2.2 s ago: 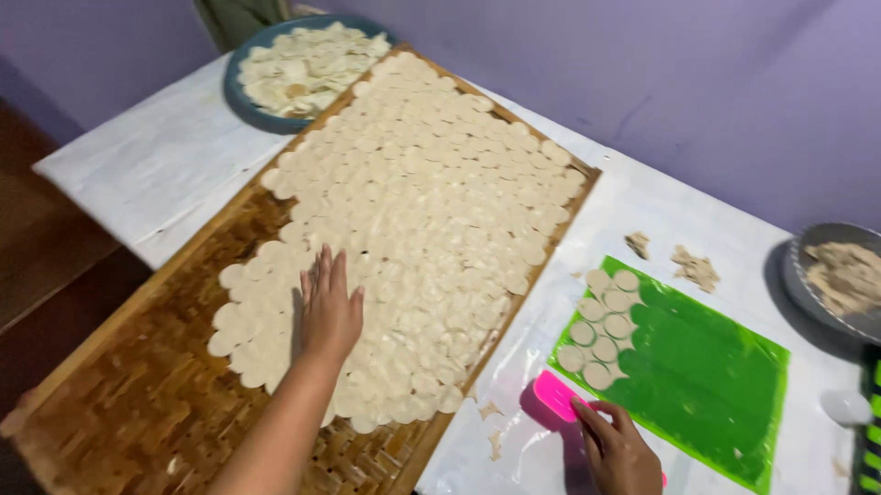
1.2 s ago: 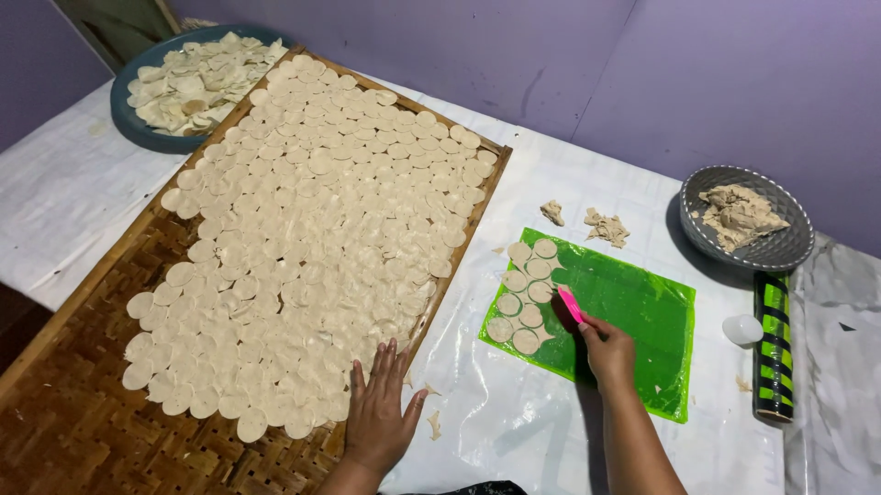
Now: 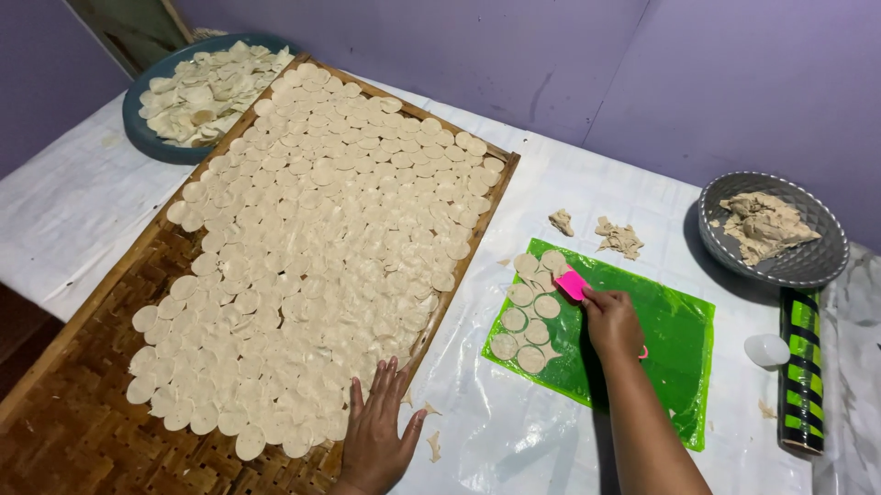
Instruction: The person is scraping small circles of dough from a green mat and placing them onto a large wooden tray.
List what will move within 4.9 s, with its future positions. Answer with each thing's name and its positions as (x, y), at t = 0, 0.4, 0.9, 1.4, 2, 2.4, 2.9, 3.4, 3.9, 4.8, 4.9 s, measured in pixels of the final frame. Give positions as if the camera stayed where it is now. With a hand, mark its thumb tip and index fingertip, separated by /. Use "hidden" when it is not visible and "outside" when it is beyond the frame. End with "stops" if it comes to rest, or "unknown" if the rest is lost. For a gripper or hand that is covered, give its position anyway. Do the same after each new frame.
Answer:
pink spatula: (580, 292) (543, 298) (627, 273) (657, 288) (584, 283) (579, 274) (492, 333) (435, 380) (484, 362) (501, 361) (508, 362)
dough circle: (553, 260) (553, 260) (553, 260) (553, 260) (553, 260) (553, 258) (447, 329) (369, 393) (106, 386) (77, 390) (73, 391)
left hand: (422, 411)/(401, 365) (422, 413)/(401, 367) (418, 418)/(397, 373) (419, 418)/(400, 372) (422, 414)/(400, 369) (420, 415)/(399, 370) (393, 369)/(402, 350) (385, 371)/(388, 367) (173, 367)/(169, 361) (164, 352)/(114, 344) (218, 347)/(172, 332)
right hand: (585, 299)/(586, 291) (556, 308)/(548, 293) (633, 271)/(632, 283) (657, 301)/(661, 300) (588, 282)/(603, 290) (584, 281)/(589, 280) (509, 349)/(494, 327) (458, 398)/(434, 381) (509, 377)/(490, 360) (519, 375)/(507, 357) (527, 382)/(518, 359)

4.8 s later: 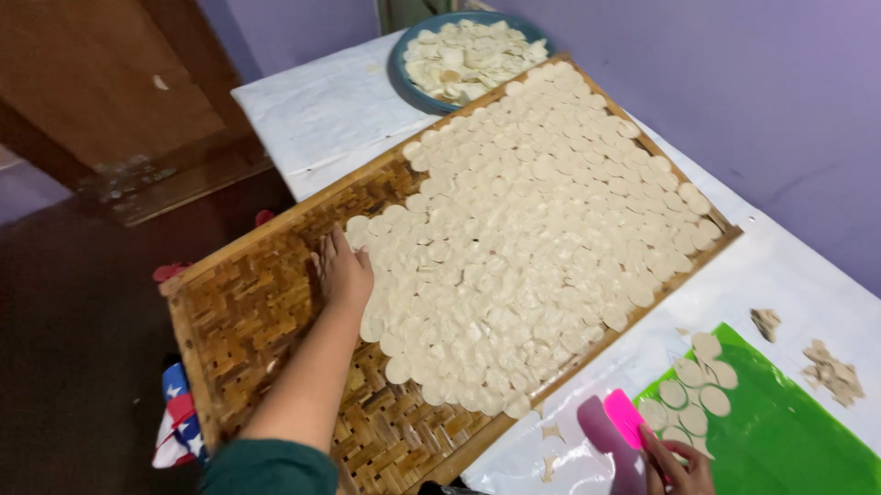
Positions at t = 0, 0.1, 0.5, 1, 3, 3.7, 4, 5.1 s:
pink spatula: (633, 428) (649, 436) (758, 490) (746, 452) hidden hidden hidden (707, 469)
dough circle: (714, 400) (714, 400) (714, 400) (714, 400) (352, 236) (347, 219) stops
dough scrap: (718, 464) (718, 464) (718, 464) (718, 464) hidden hidden hidden (692, 442)
left hand: (367, 251)/(339, 227) (409, 271)/(384, 241) (551, 425)/(542, 368) (545, 430)/(540, 377) (359, 244)/(362, 240) (342, 216)/(341, 212) (362, 227)/(337, 211) (538, 419)/(538, 370)
right hand: (645, 452)/(645, 428) (660, 467)/(664, 439) outside/(768, 494) (759, 467)/(750, 463) unknown

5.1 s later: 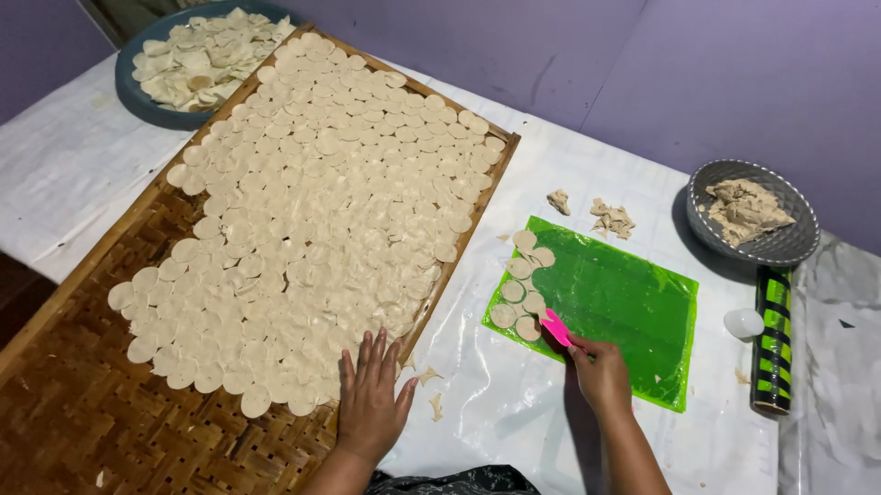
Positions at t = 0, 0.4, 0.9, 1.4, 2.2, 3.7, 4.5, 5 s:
pink spatula: (562, 334) (570, 295) (563, 260) (607, 248) (569, 269) (559, 269) (464, 357) (461, 352)
dough circle: (542, 257) (542, 257) (542, 257) (542, 257) (542, 257) (535, 255) (428, 357) (356, 374)
dough scrap: (545, 320) (547, 283) (547, 240) (596, 220) hidden hidden hidden hidden
left hand: (414, 380)/(394, 338) (414, 381)/(392, 339) (413, 382)/(392, 340) (407, 390)/(388, 344) (409, 385)/(391, 340) (405, 382)/(387, 341) (413, 354)/(425, 354) (362, 369)/(362, 365)
right hand: (573, 345)/(573, 335) (574, 304)/(572, 298) (572, 275)/(571, 265) (610, 248)/(606, 254) (576, 284)/(577, 266) (570, 275)/(570, 275) (486, 374)/(469, 351) (483, 371)/(468, 347)

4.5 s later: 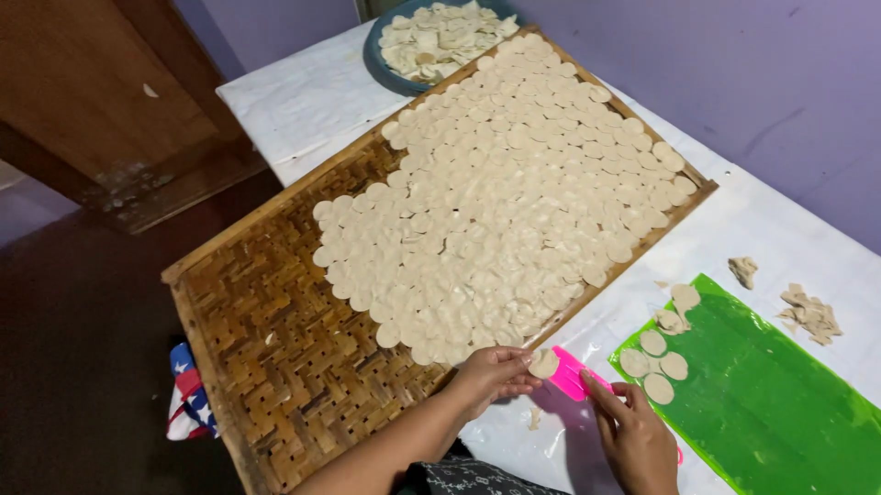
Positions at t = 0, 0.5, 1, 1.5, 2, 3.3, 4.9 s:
pink spatula: (577, 380) (571, 374) (587, 384) (605, 392) (713, 412) (573, 358) hidden
dough circle: (542, 363) (472, 346) (368, 316) (370, 320) (359, 317) stops
dough circle: (673, 366) (673, 366) (673, 366) (673, 366) (673, 366) (536, 338) (374, 173)
left hand: (525, 353)/(535, 359) (476, 345)/(475, 341) (366, 319)/(365, 312) (358, 323)/(349, 303) (487, 371)/(481, 327) (515, 329)/(528, 340) (362, 169)/(365, 166)
right hand: (593, 406)/(585, 376) (587, 402)/(580, 372) (601, 414)/(597, 383) (617, 418)/(617, 390) (720, 427)/(729, 411) (589, 381)/(580, 353) unknown

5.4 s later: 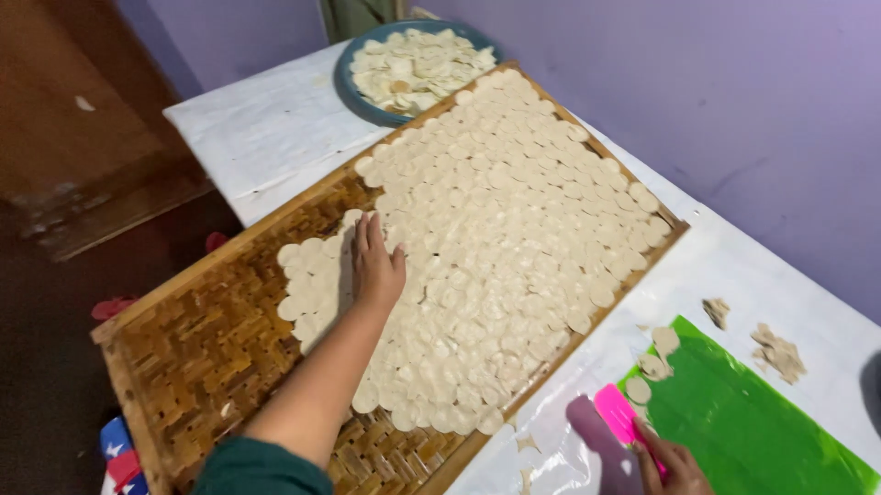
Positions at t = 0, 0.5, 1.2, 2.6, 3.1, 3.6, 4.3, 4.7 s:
pink spatula: (624, 422) outside (669, 483) hidden hidden (574, 441) (683, 429) (667, 373)
dough circle: (659, 454) (659, 454) (648, 452) (355, 266) (329, 227) stops
left hand: (400, 249)/(374, 216) (519, 418)/(508, 367) (517, 424)/(514, 375) (361, 270)/(361, 264) (323, 223)/(323, 220) (335, 228)/(309, 205) (509, 425)/(505, 375) (509, 422)/(506, 374)
right hand: (640, 447)/(644, 424) outside outside/(678, 490) unknown

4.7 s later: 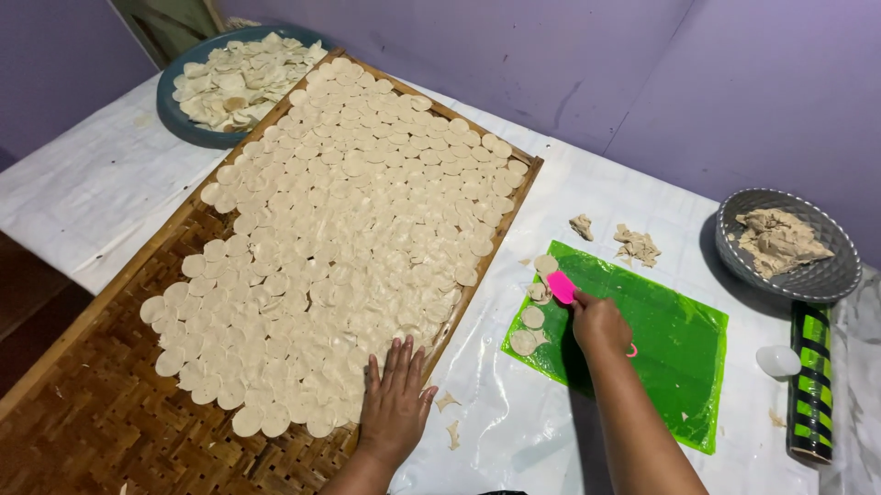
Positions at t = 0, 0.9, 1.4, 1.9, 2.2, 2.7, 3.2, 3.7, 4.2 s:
pink spatula: (566, 292) (654, 266) (657, 294) (579, 289) (572, 283) (526, 290) (448, 345) (512, 342) hidden
dough circle: (545, 264) (545, 264) (545, 264) (545, 264) (549, 265) (499, 274) (415, 333) (219, 298) (185, 281)
crumpled dough scrap: (540, 293) (629, 251) (628, 252) (628, 252) hidden hidden hidden hidden hidden
left hand: (435, 389)/(418, 347) (435, 389)/(419, 348) (435, 388)/(417, 347) (436, 388)/(419, 347) (437, 389)/(420, 349) (426, 349)/(429, 330) (409, 329)/(413, 326) (209, 303)/(213, 297) (166, 279)/(172, 276)
right hand: (577, 303)/(577, 294) (658, 283)/(677, 257) (662, 307)/(652, 297) (578, 300)/(585, 300) (570, 292)/(576, 292) (530, 311)/(531, 294) (459, 364)/(455, 343) (519, 359)/(518, 342) unknown

